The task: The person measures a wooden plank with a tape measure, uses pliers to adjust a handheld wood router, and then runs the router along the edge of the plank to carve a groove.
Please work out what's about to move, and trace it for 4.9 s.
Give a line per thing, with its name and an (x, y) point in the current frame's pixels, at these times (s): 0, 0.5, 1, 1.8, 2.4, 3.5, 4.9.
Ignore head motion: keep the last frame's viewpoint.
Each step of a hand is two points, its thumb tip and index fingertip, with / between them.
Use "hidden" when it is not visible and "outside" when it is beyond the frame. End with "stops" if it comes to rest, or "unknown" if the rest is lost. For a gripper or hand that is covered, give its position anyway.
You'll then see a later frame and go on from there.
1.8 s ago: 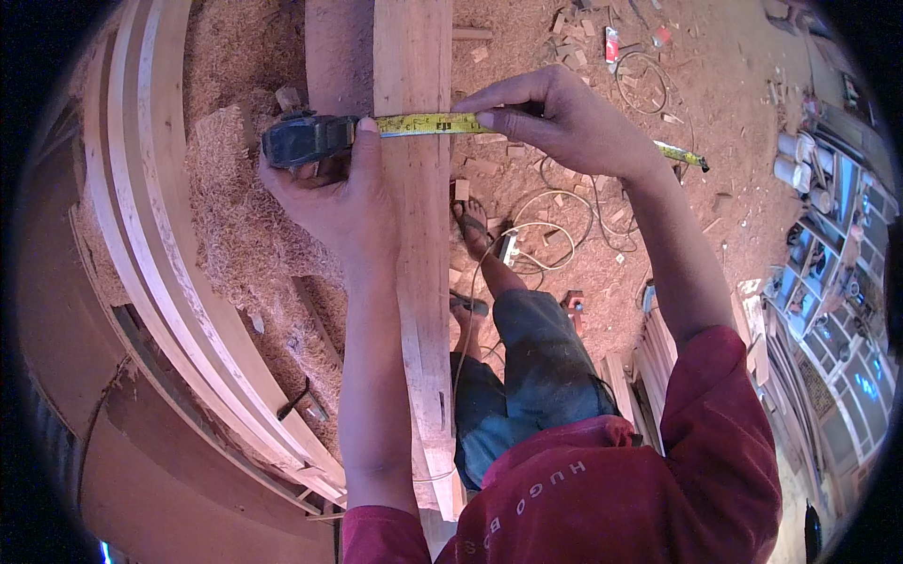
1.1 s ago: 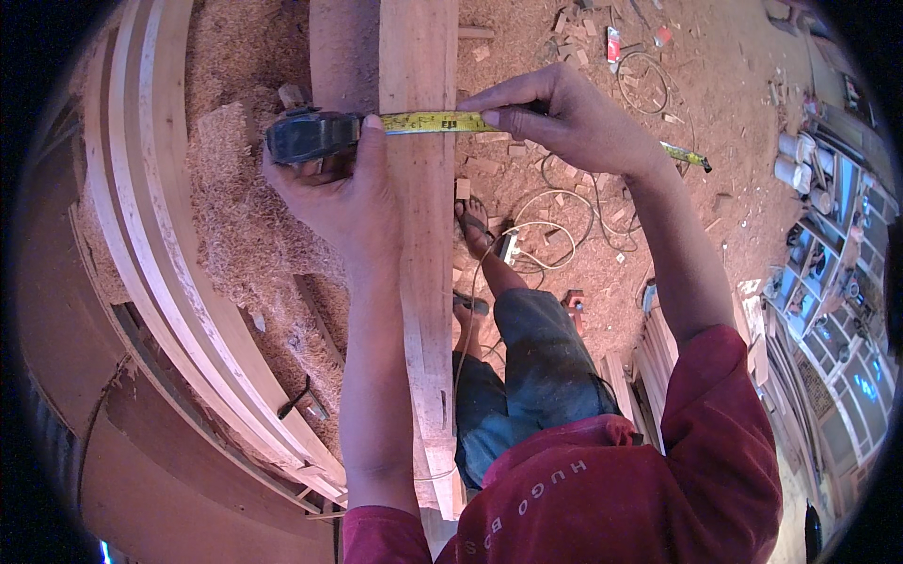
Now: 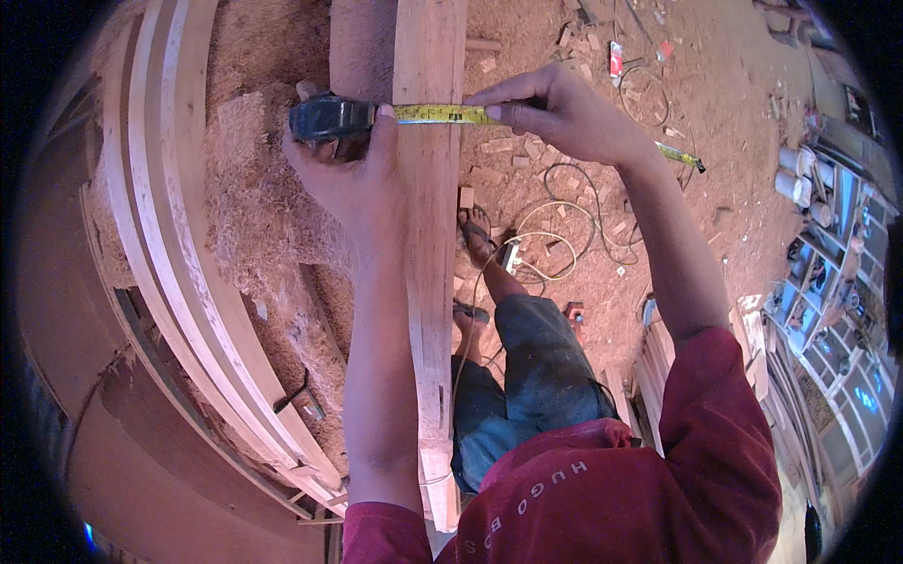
black tape measure with yellow blade: (332, 118) (339, 306) (395, 500) (404, 498) stops
teal and silver handheld router with wooden guide: hidden (365, 483) (365, 483) (367, 483) (393, 550) outside outside
pliers with black and orange handles: hidden hidden hidden hidden (363, 494) (369, 490) outside
left hand: (385, 111)/(306, 104) (395, 292)/(309, 286) (405, 492)/(387, 492) (353, 460)/(371, 463) (401, 547)/(385, 523) outside outside
right hand: (491, 113)/(466, 103) (467, 279)/(451, 247) (397, 498)/(385, 487) (377, 433)/(371, 425) (327, 407)/(313, 402) (384, 490)/(383, 486) outside

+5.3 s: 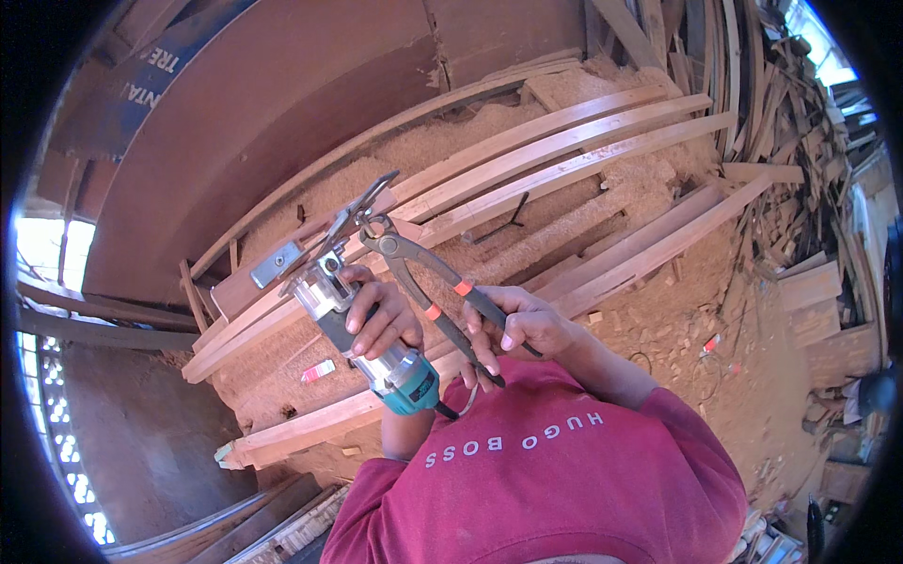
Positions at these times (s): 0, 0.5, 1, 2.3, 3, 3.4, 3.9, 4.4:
teal and silver handheld router with wooden guide: (356, 333) (356, 328) (358, 328) (378, 323) (390, 328) (387, 337) (381, 344) (391, 347)
pliers with black and orange handles: (437, 286) (433, 281) (439, 277) (483, 238) (504, 294) (493, 344) (505, 338) (505, 338)
left hand: (342, 305)/(344, 274) (339, 301)/(343, 271) (344, 299)/(352, 268) (324, 336)/(377, 246) (337, 337)/(398, 250) (330, 344)/(392, 257) (328, 350)/(389, 263) (329, 348)/(389, 270)
right hand: (513, 345)/(473, 328) (505, 343)/(469, 325) (482, 349)/(442, 334) (506, 296)/(511, 252) (533, 315)/(531, 289) (521, 345)/(510, 329) (512, 293)/(508, 275) (443, 239)/(441, 223)

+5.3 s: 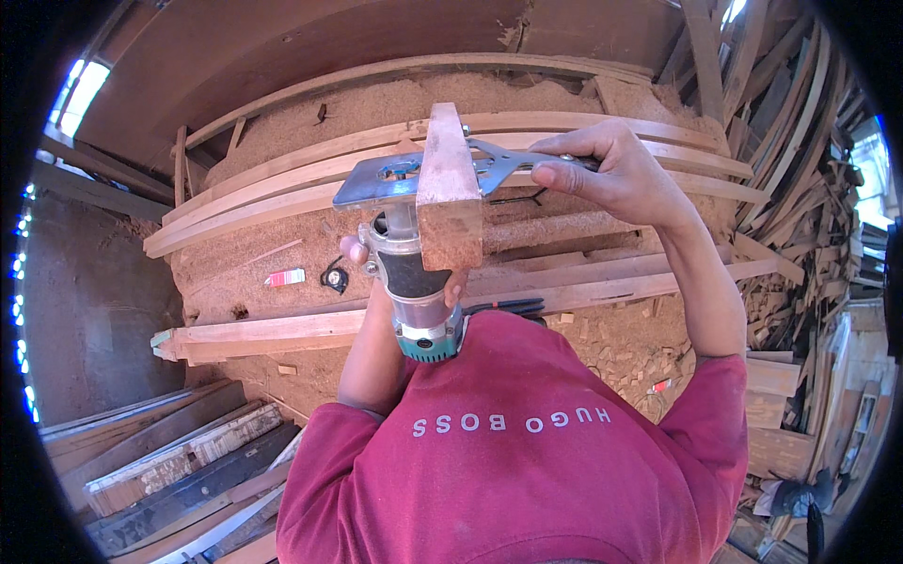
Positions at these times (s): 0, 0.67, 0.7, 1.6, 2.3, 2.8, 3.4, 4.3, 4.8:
left hand: (374, 214)/(455, 200) (363, 213)/(445, 191) (359, 217)/(443, 192) (339, 251)/(449, 183) (343, 253)/(451, 184) (350, 259)/(461, 193) (347, 253)/(459, 190) (346, 256)/(451, 189) (383, 217)/(449, 192)
right hand: (535, 175)/(529, 169) (540, 171)/(534, 151) (543, 169)/(537, 146) (566, 154)/(533, 161) (558, 167)/(537, 149) (539, 175)/(538, 160) (528, 167)/(521, 155) (523, 160)/(522, 159) (525, 160)/(526, 164)

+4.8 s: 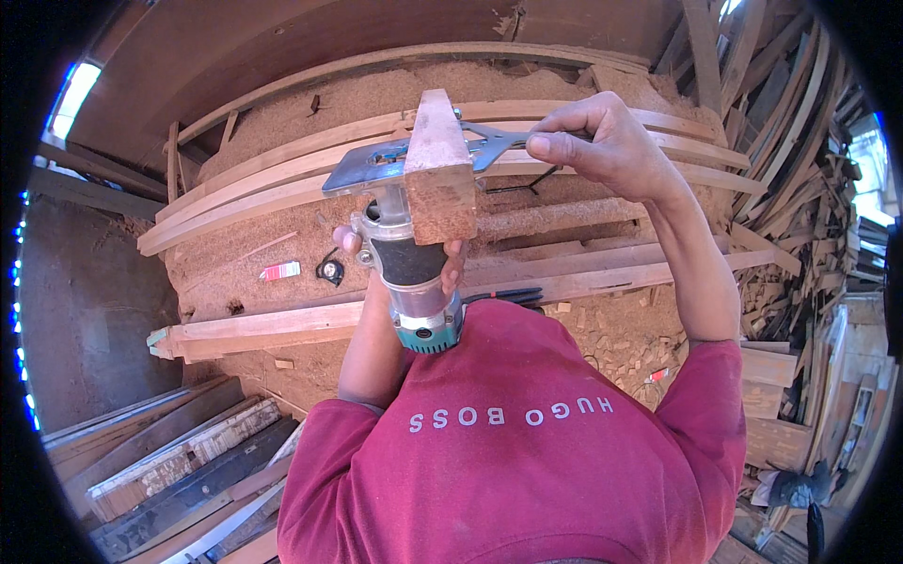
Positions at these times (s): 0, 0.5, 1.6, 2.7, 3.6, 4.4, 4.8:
teal and silver handheld router with wooden guide: (411, 265) (409, 267) (414, 264) (406, 233) (382, 240) (406, 256) (409, 256)
left hand: (381, 207)/(448, 180) (354, 237)/(449, 182) (342, 247)/(457, 174) (333, 231)/(424, 150) (321, 251)/(406, 157) (336, 243)/(443, 171) (338, 239)/(451, 176)
right hand: (528, 147)/(528, 151) (524, 149)/(527, 152) (530, 152)/(529, 146) (533, 126)/(531, 86) (525, 136)/(528, 114) (512, 155)/(503, 137) (514, 159)/(506, 143)

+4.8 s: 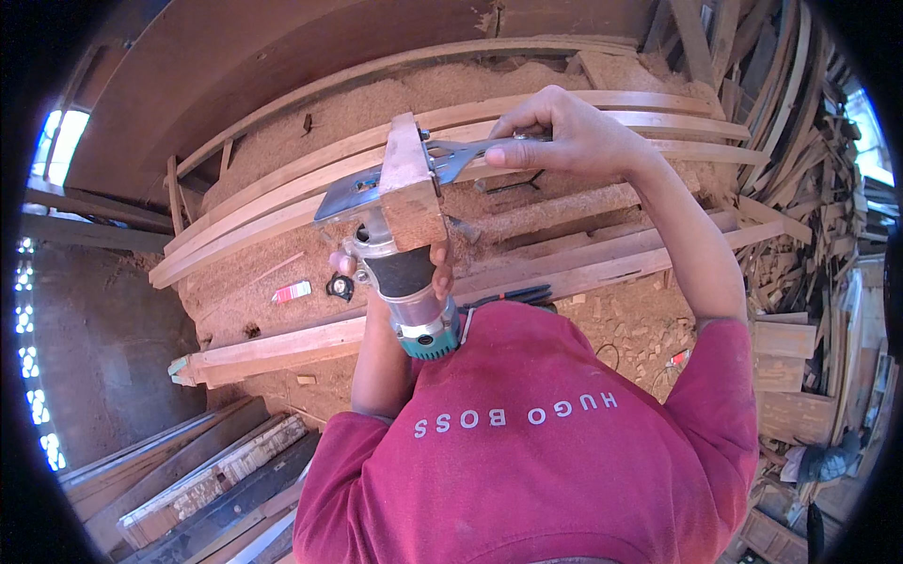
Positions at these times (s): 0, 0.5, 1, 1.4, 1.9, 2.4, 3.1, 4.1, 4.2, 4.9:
teal and silver handheld router with wooden guide: (402, 276) (401, 276) (398, 277) (399, 278) (394, 276) (387, 260) (378, 277) (312, 367) (311, 358) (351, 311)
pliers with black and orange handles: (509, 295) (509, 295) (509, 295) (509, 295) (509, 295) (509, 295) (509, 295) (493, 300) (496, 290) (486, 205)
left hand: (332, 268)/(435, 191) (337, 267)/(436, 191) (335, 268)/(430, 192) (335, 269)/(423, 195) (330, 269)/(425, 188) (320, 272)/(408, 172) (318, 296)/(393, 183) (282, 400)/(279, 319) (282, 389)/(282, 307) (297, 329)/(345, 229)
right hand: (493, 169)/(487, 151) (485, 167)/(477, 149) (481, 168)/(479, 154) (483, 166)/(479, 153) (482, 148)/(475, 131) (475, 140)/(497, 123) (485, 115)/(451, 144) (519, 304)/(511, 296) (518, 301)/(510, 294) (522, 251)/(495, 228)

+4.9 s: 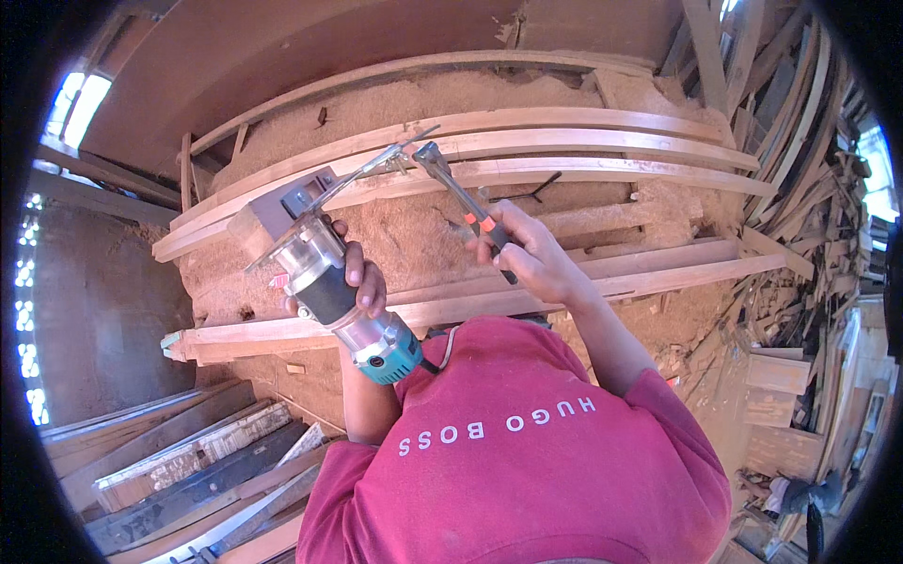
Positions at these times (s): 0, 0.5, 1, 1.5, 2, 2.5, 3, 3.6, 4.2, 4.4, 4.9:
teal and silver handheld router with wooden guide: (334, 299) (338, 303) (337, 304) (343, 303) (349, 302) (341, 292) (336, 278) (568, 250) (693, 432) (704, 439) (752, 491)
pliers with black and orange handles: (470, 209) (472, 208) (471, 206) (482, 213) (491, 230) (471, 228) (436, 253) (392, 247) stops
left hand: (283, 310)/(338, 221) (293, 313)/(347, 218) (293, 313)/(346, 222) (293, 311)/(353, 220) (296, 305)/(362, 220) (292, 295)/(356, 205) (278, 298)/(319, 231) (539, 214)/(564, 215) (627, 305)/(627, 303) (545, 285)/(539, 270) (468, 328)/(466, 297)
right hand: (506, 258)/(482, 234) (510, 263)/(487, 239) (505, 259)/(483, 229) (488, 263)/(474, 229) (502, 301)/(472, 260) (484, 290)/(447, 249) (442, 267)/(446, 245) (550, 305)/(582, 272) (699, 458)/(707, 434) (710, 464)/(716, 438) (753, 521)/(768, 496)

